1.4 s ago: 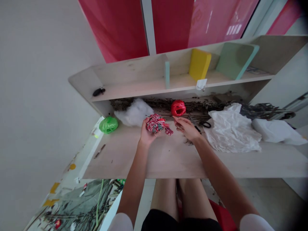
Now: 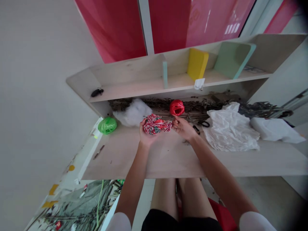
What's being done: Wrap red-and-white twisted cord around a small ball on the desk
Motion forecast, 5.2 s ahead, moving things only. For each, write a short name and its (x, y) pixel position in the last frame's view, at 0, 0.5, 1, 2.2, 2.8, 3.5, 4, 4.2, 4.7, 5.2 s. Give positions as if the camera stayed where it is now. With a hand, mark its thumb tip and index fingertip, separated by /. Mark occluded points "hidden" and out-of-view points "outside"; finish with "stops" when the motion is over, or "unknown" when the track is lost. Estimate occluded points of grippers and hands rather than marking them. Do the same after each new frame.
red, white and green twisted cord ball: (153, 124) (154, 126) (158, 125) (158, 124) (157, 123) (163, 124) (163, 126) (160, 125) (156, 122) (155, 122)
left hand: (145, 119)/(153, 117) (147, 121)/(151, 120) (151, 120)/(157, 118) (157, 124)/(159, 120) (154, 122)/(156, 120) (157, 117)/(164, 119) (168, 124)/(164, 121) (164, 121)/(159, 118) (161, 120)/(155, 117) (162, 120)/(154, 117)
right hand: (175, 116)/(178, 121) (180, 113)/(185, 120) (184, 112)/(185, 116) (177, 122)/(178, 124) (173, 126)/(173, 127) (171, 124)/(173, 128) (168, 125)/(169, 128) (169, 123)/(167, 127) (164, 133)/(164, 130) (166, 129)/(167, 130)

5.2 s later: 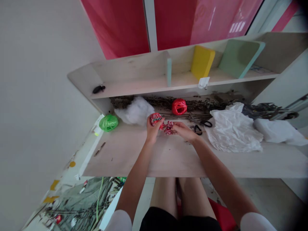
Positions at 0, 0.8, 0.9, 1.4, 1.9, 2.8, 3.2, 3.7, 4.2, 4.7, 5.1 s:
red, white and green twisted cord ball: (156, 120) (155, 120) (154, 120) (152, 119) (150, 120) (153, 120) (147, 120) (150, 120) (149, 121) (146, 120) (146, 121)
left hand: (164, 119)/(156, 115) (161, 119)/(154, 116) (160, 118)/(153, 116) (158, 118)/(151, 115) (155, 118)/(149, 116) (156, 117)/(152, 116) (149, 116)/(147, 115) (153, 117)/(151, 116) (151, 117)/(148, 117) (148, 116)/(146, 115) (147, 116)/(145, 116)
right hand: (168, 128)/(169, 129) (177, 117)/(175, 119) (179, 116)/(177, 120) (171, 122)/(175, 123) (187, 113)/(184, 122) (187, 112)/(189, 122) (177, 119)/(176, 120) (190, 109)/(189, 112) (192, 108)/(189, 113) (178, 116)/(181, 119) (189, 110)/(189, 109)

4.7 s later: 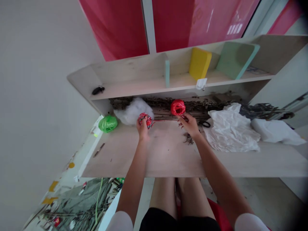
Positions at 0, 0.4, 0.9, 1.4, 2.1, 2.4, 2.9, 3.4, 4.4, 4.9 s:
red, white and green twisted cord ball: (145, 121) (145, 122) (146, 121) (150, 121) (155, 124) (154, 123) (153, 123) (158, 123) (161, 126) (165, 126)
left hand: (147, 116)/(145, 116) (146, 117)/(144, 117) (147, 117)/(145, 117) (142, 115)/(150, 114) (154, 118)/(158, 118) (150, 116)/(154, 116) (146, 116)/(157, 114) (150, 117)/(161, 116) (154, 121)/(161, 119) (157, 118)/(163, 119)
right hand: (177, 117)/(180, 119) (187, 111)/(187, 110) (192, 110)/(190, 112) (178, 119)/(182, 120) (189, 114)/(188, 116) (185, 116)/(185, 118) (173, 119)/(177, 124) (172, 119)/(175, 123) (172, 119)/(177, 124) (170, 122)/(172, 123)

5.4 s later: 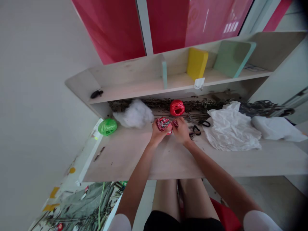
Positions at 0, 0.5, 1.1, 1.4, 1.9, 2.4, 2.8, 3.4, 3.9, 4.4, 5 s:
red, white and green twisted cord ball: (164, 124) (163, 125) (162, 126) (164, 127) (162, 126) (158, 125) (159, 123) (156, 123) stops
right hand: (171, 122)/(172, 125) (170, 120)/(172, 124) (169, 121)/(171, 125) (173, 117)/(175, 122) (174, 120)/(171, 119) (168, 127)/(169, 123) (168, 126)/(169, 123) (172, 123)/(170, 124) (172, 127)/(171, 124) (165, 128)/(169, 123) (163, 130)/(168, 124)

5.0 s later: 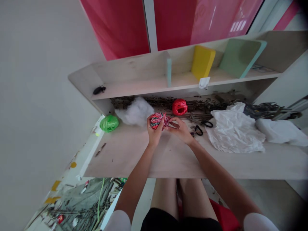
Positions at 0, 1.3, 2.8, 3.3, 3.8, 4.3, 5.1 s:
red, white and green twisted cord ball: (157, 121) (153, 120) (163, 123) (160, 121) (154, 120) (151, 120) (155, 120)
left hand: (163, 119)/(156, 116) (157, 116)/(151, 115) (169, 124)/(162, 117) (164, 120)/(157, 116) (158, 117)/(153, 116) unknown
right hand: (165, 129)/(171, 123) (165, 126)/(166, 126) (172, 127)/(167, 122) (171, 126)/(168, 124) (168, 128)/(164, 125) (166, 126)/(169, 129) (172, 119)/(175, 121)

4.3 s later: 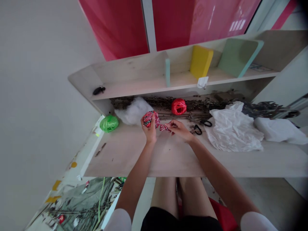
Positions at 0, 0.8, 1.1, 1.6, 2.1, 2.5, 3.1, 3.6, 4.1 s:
red, white and green twisted cord ball: (151, 119) (155, 120) (159, 120) (159, 121) (156, 120) (162, 121) (166, 124) (156, 121) (156, 121)
right hand: (165, 126)/(169, 128) (171, 118)/(174, 120) (172, 120)/(174, 121) (168, 122)/(171, 121) (170, 119)/(173, 120) (171, 119)/(172, 119) (183, 117)/(187, 117) (180, 115)/(183, 119) (175, 118)/(176, 122)

